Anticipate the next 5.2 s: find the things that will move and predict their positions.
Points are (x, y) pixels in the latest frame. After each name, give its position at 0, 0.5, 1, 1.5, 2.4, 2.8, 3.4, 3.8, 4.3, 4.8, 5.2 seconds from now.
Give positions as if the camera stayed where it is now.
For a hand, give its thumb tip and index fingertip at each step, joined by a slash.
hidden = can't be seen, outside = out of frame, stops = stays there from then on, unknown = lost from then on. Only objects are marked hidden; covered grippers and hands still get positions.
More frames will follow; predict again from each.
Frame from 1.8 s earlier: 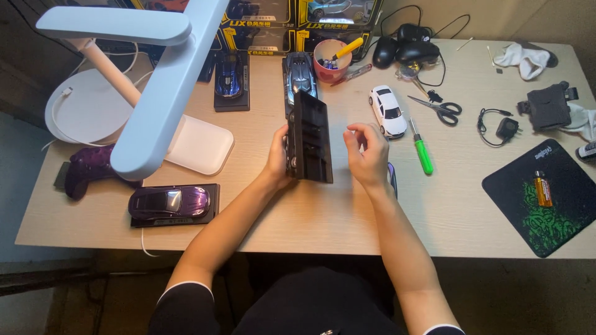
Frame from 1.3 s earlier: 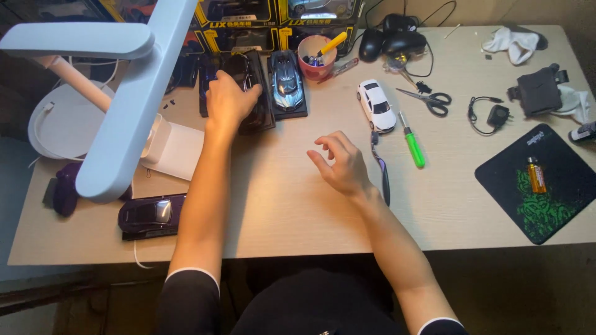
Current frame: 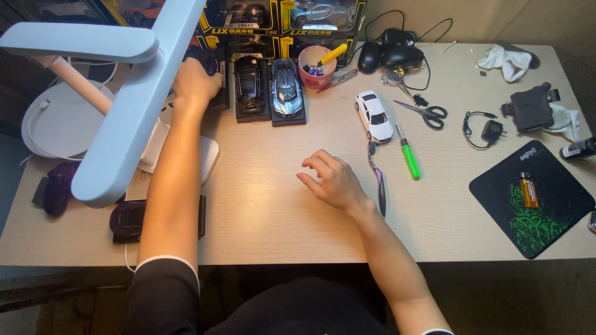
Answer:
blue-purple model car on black base: (209, 76) (288, 140) (298, 152) (312, 169) (310, 162) stops
left hand: (213, 73)/(202, 74) (273, 132)/(289, 134) (285, 138)/(302, 140) (286, 143)/(305, 146) (290, 147)/(311, 151) (291, 149)/(313, 154) stops
right hand: (300, 174)/(302, 167) (318, 154)/(321, 147) (289, 157)/(288, 155) (307, 170)/(305, 173) (299, 170)/(303, 169) (300, 163)/(301, 168) (302, 165)/(302, 168) (299, 169)/(302, 163) (300, 163)/(301, 159) (303, 163)/(303, 172) (302, 166)/(302, 167)

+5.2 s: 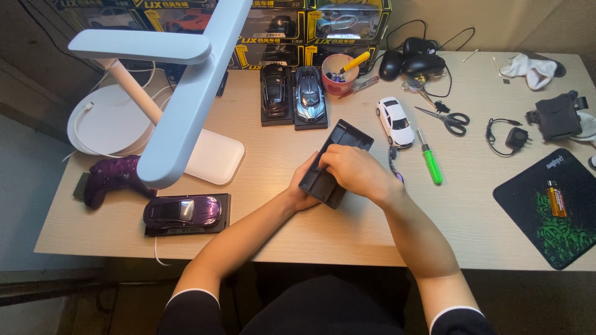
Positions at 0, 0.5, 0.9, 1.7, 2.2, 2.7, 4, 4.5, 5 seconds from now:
right hand: (327, 168)/(326, 168) (324, 169)/(323, 164) (320, 162)/(322, 154) (326, 166)/(331, 165) (326, 166)/(332, 168) (324, 170)/(331, 164) (324, 169)/(332, 169) (319, 174)/(327, 178) (318, 174)/(323, 168)

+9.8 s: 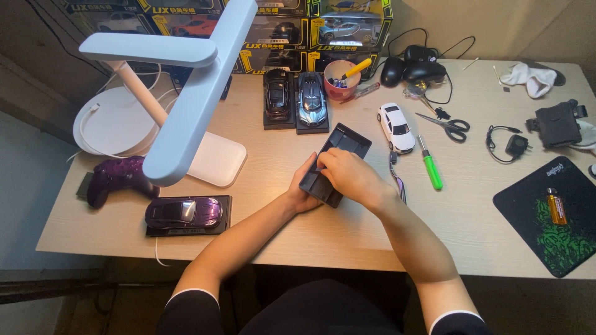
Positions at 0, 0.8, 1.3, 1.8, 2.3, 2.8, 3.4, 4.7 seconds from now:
blue-purple model car on black base: (334, 165) (332, 163) (316, 153) (319, 155) (323, 155) (324, 157) stops
small metal screw: hidden hidden (365, 155) (351, 155) (347, 169) hidden hidden hidden
left hand: (313, 158)/(337, 164) (309, 154)/(334, 159) (295, 143)/(323, 145) (298, 143)/(326, 144) (299, 145)/(327, 146) (301, 145)/(328, 147) stops
right hand: (322, 171)/(323, 169) (321, 164)/(325, 164) (370, 148)/(367, 151) (356, 149)/(355, 148) (335, 147)/(334, 137) (336, 149)/(337, 148) (339, 153)/(342, 156) (339, 156)/(343, 151)

